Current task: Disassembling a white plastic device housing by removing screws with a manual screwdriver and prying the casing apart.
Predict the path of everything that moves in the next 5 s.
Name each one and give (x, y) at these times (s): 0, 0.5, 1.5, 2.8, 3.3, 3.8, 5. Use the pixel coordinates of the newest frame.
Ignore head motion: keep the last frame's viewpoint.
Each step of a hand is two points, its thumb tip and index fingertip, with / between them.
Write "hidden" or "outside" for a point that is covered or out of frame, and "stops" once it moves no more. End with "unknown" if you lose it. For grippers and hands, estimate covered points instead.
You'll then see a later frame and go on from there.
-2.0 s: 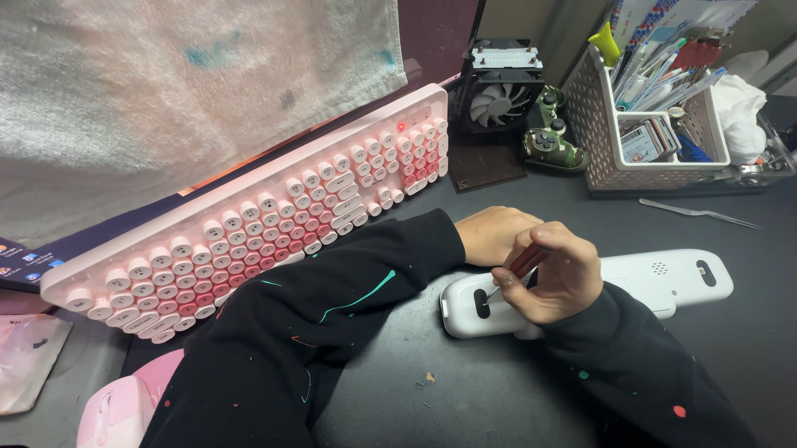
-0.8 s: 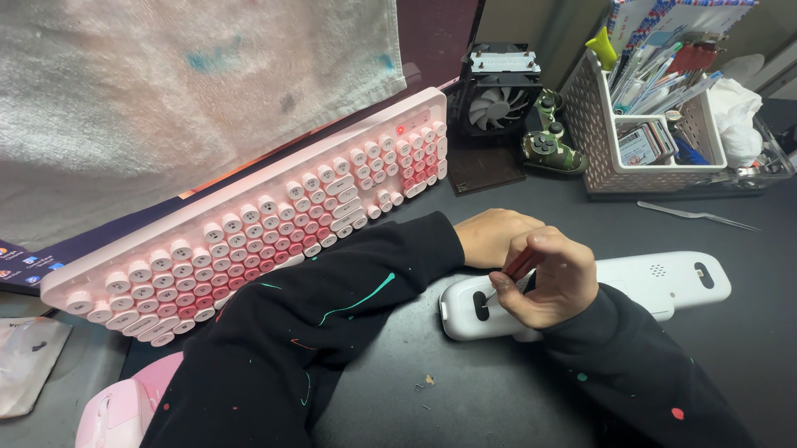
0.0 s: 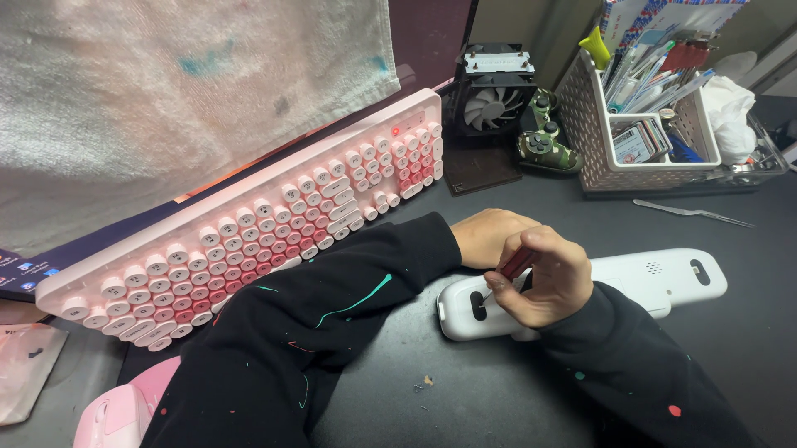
right hand: (491, 271)/(527, 231) (506, 275)/(528, 234) (502, 279)/(526, 240) (500, 276)/(520, 234) (490, 278)/(522, 246) (500, 278)/(522, 240) (498, 275)/(519, 230)

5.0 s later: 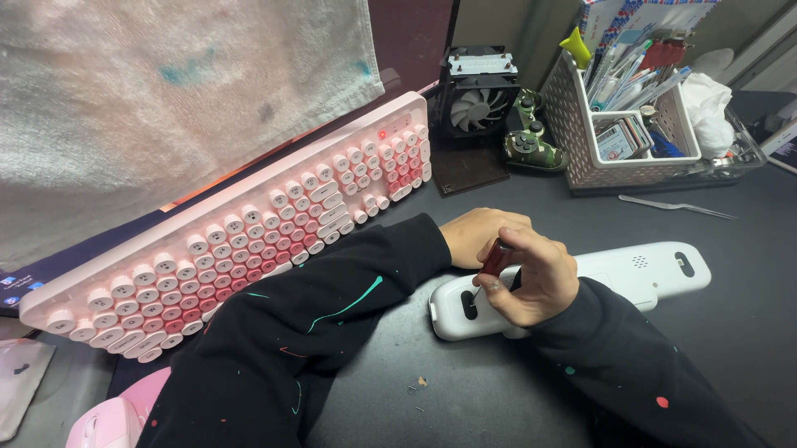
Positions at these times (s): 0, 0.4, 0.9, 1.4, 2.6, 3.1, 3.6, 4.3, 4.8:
red-handled screwdriver: (494, 261) (498, 270) (498, 265) (484, 269) (489, 252) (550, 198) (556, 206) (513, 285) (513, 288)
white plastic device housing: (584, 274) (584, 274) (586, 274) (583, 276) (587, 280) (554, 287) stops
left hand: (524, 254)/(519, 258) (521, 261)/(530, 251) (517, 257)/(532, 249) (513, 262)/(522, 255) (528, 242)/(535, 237) (530, 216)/(529, 179) (534, 232)/(540, 199) (524, 273)/(544, 255) (526, 273)/(545, 255)
right hand: (485, 273)/(504, 228) (481, 280)/(506, 240) (491, 275)/(506, 236) (475, 278)/(486, 249) (481, 261)/(481, 235) (534, 203)/(530, 192) (544, 216)/(540, 205) (508, 298)/(507, 294) (511, 300)/(513, 297)

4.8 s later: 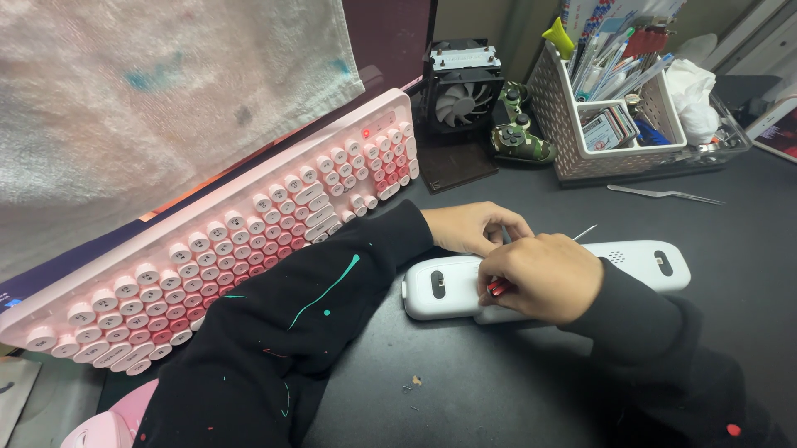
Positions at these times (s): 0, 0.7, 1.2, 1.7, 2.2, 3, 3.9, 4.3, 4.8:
red-handled screwdriver: (503, 284) (504, 280) (506, 278) (504, 281) (504, 279) (519, 221) (488, 244) (490, 251) (491, 252)
white plastic device housing: (545, 281) (545, 281) (545, 281) (545, 281) (545, 281) (528, 284) (508, 282) stops
left hand: (515, 268)/(535, 249) (512, 269)/(532, 250) (513, 268)/(531, 251) (513, 268)/(533, 251) (512, 266)/(531, 250) (493, 269)/(503, 262) (492, 271)/(486, 265) (486, 274)/(489, 265) (482, 276)/(486, 265)
right hand: (502, 296)/(503, 293) (501, 292)/(496, 281) (502, 291)/(496, 283) (496, 293)/(496, 286) (499, 290)/(489, 281) (531, 227)/(532, 167) (496, 257)/(506, 197) (504, 262)/(506, 208) (510, 262)/(506, 216)

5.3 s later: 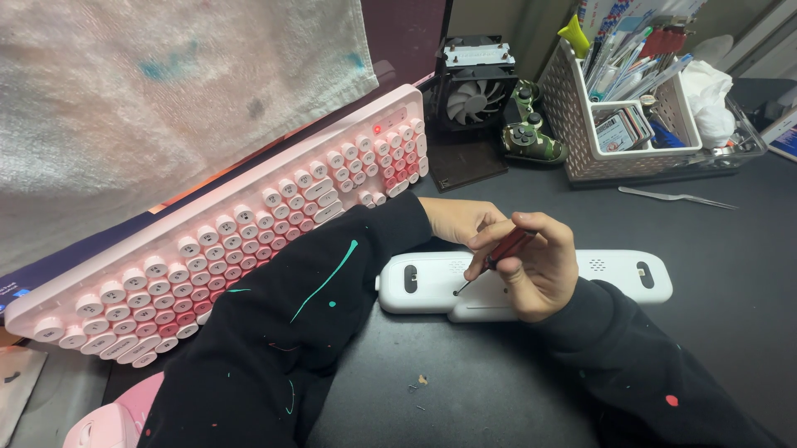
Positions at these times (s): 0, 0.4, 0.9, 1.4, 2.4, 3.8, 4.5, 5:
right hand: (509, 264)/(519, 214) (491, 277)/(522, 228) (482, 266)/(509, 214) (490, 270)/(514, 221) (480, 280)/(512, 228) (482, 274)/(511, 229) (466, 271)/(508, 221) (472, 273)/(506, 226)

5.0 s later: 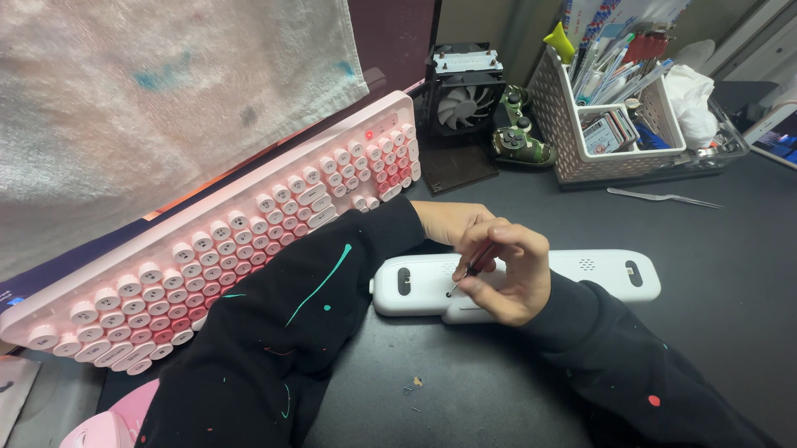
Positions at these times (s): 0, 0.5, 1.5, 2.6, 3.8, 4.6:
right hand: (463, 273)/(494, 226) (467, 266)/(489, 213) (465, 267)/(480, 216) (472, 264)/(486, 220) (471, 272)/(491, 227) (458, 272)/(490, 225)

